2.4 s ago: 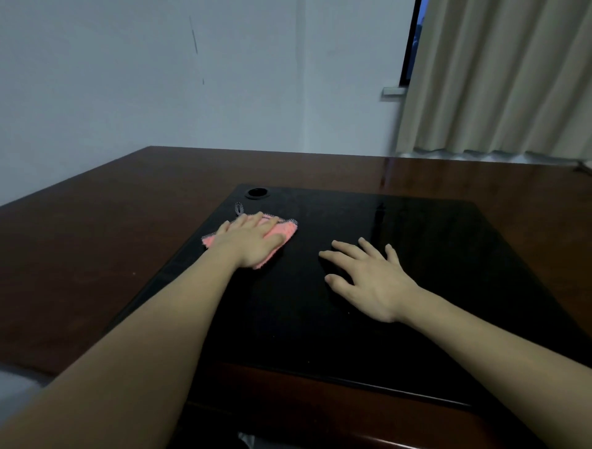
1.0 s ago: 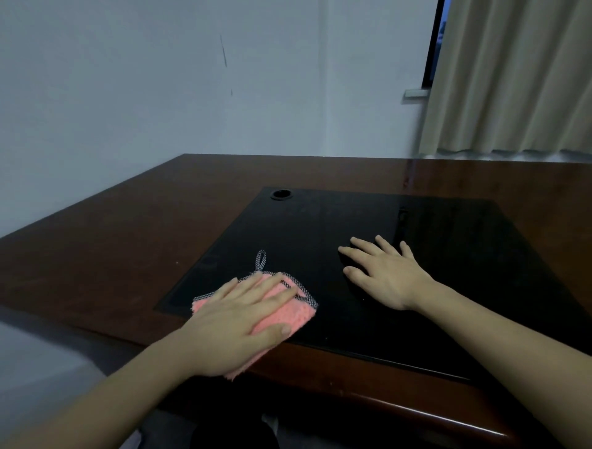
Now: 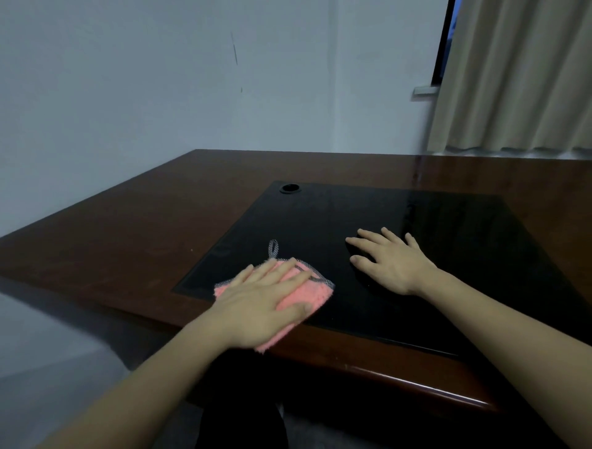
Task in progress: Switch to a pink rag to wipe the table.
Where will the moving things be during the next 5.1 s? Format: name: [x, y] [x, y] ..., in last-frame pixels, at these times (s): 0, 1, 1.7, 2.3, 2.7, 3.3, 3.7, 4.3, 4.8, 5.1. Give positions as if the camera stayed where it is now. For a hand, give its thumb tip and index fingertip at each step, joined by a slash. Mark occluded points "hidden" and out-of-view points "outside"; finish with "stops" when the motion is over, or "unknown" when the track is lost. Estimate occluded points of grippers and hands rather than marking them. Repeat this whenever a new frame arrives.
pink rag: [275, 298] [249, 248] [226, 288] [235, 250] [252, 314] [225, 263] [213, 266] [220, 244] [204, 243] [209, 239]
left hand: [310, 305]/[311, 266] [272, 247]/[276, 224] [256, 292]/[268, 260] [264, 245]/[260, 226] [290, 313]/[288, 273] [256, 259]/[254, 236] [240, 264]/[244, 239] [246, 241]/[248, 222] [229, 238]/[230, 219] [235, 234]/[234, 217]
right hand: [352, 254]/[347, 235] [307, 246]/[308, 230] [307, 245]/[307, 230] [306, 246]/[308, 230] [308, 246]/[309, 231] [306, 247]/[307, 231] [270, 242]/[268, 228] stops

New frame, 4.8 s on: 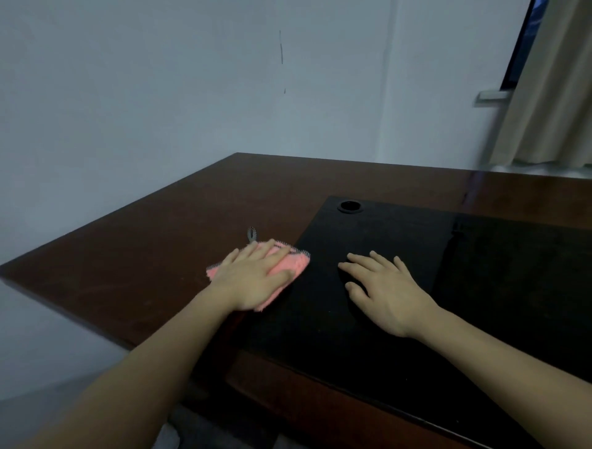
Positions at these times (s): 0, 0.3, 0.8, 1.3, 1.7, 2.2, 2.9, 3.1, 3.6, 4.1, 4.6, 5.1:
pink rag: [260, 271] [265, 267] [281, 361] [268, 265] [244, 321] [226, 242] [222, 253] [235, 238] [195, 316] [212, 262] [202, 314] [215, 291]
left hand: [290, 268]/[289, 243] [297, 263]/[293, 240] [324, 372]/[326, 315] [302, 263]/[296, 240] [275, 328]/[283, 286] [255, 235]/[249, 220] [251, 248]/[248, 228] [263, 232]/[258, 217] [228, 323]/[247, 282] [244, 256]/[240, 236] [238, 314]/[245, 277] [251, 288]/[254, 259]
right hand: [347, 280]/[338, 259] [345, 282]/[337, 261] [347, 281]/[339, 260] [346, 280]/[338, 259] [301, 268]/[296, 246] [288, 268]/[287, 248] stops

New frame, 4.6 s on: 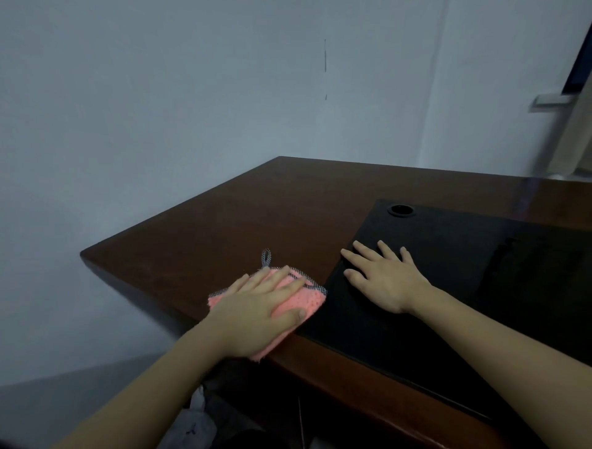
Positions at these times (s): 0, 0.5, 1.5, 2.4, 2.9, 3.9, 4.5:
pink rag: [267, 305] [277, 285] [245, 280] [225, 264] [222, 243] [205, 245] [185, 244]
left hand: [302, 307]/[305, 273] [314, 284]/[312, 256] [275, 282]/[282, 254] [254, 262]/[258, 239] [247, 239]/[245, 223] [232, 238]/[230, 223] [211, 237]/[213, 224]
right hand: [345, 267]/[342, 247] [344, 267]/[341, 247] [296, 247]/[293, 231] [284, 247]/[281, 235] [287, 249]/[283, 237] [285, 248]/[282, 236] [251, 243]/[249, 233]

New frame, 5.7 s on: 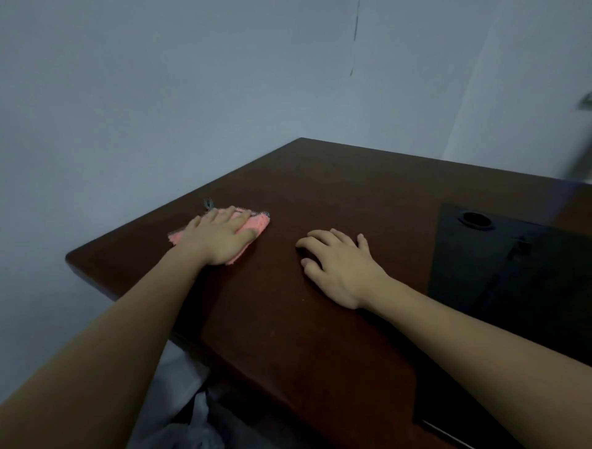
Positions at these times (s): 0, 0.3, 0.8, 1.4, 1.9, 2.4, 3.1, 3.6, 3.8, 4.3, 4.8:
pink rag: [222, 232] [209, 289] [208, 233] [194, 244] [188, 218] [137, 251] [303, 284] [445, 319] [439, 321] [497, 346] outside
left hand: [256, 227]/[250, 209] [249, 291]/[258, 254] [239, 228]/[235, 209] [224, 241]/[229, 220] [216, 216]/[217, 199] [175, 246]/[177, 224] [347, 286]/[340, 254] [484, 317]/[468, 277] [410, 282]/[401, 249] [432, 282]/[429, 244] [573, 294]/[564, 256]
right hand: [302, 257]/[295, 242] [301, 257]/[294, 241] [300, 257]/[294, 240] [263, 239]/[260, 224] [260, 239]/[255, 224] [275, 225]/[269, 214] [448, 270]/[429, 252] [551, 294]/[523, 268] [475, 300]/[452, 279] [440, 330]/[429, 282] outside

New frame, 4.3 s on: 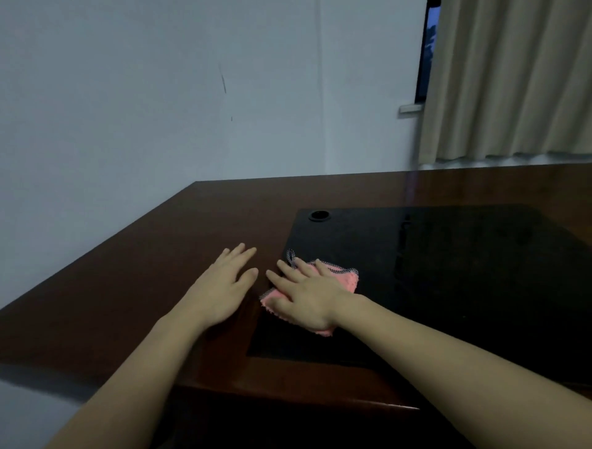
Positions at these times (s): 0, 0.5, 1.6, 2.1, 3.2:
pink rag: [311, 294] [420, 276] [477, 229] [487, 193] outside
left hand: [256, 267]/[257, 242] [345, 247]/[344, 226] [408, 219]/[408, 204] [431, 189]/[431, 180] [566, 167]/[559, 160]
right hand: [269, 296]/[268, 268] [381, 275]/[372, 250] [454, 234]/[444, 216] [466, 195]/[460, 187] outside

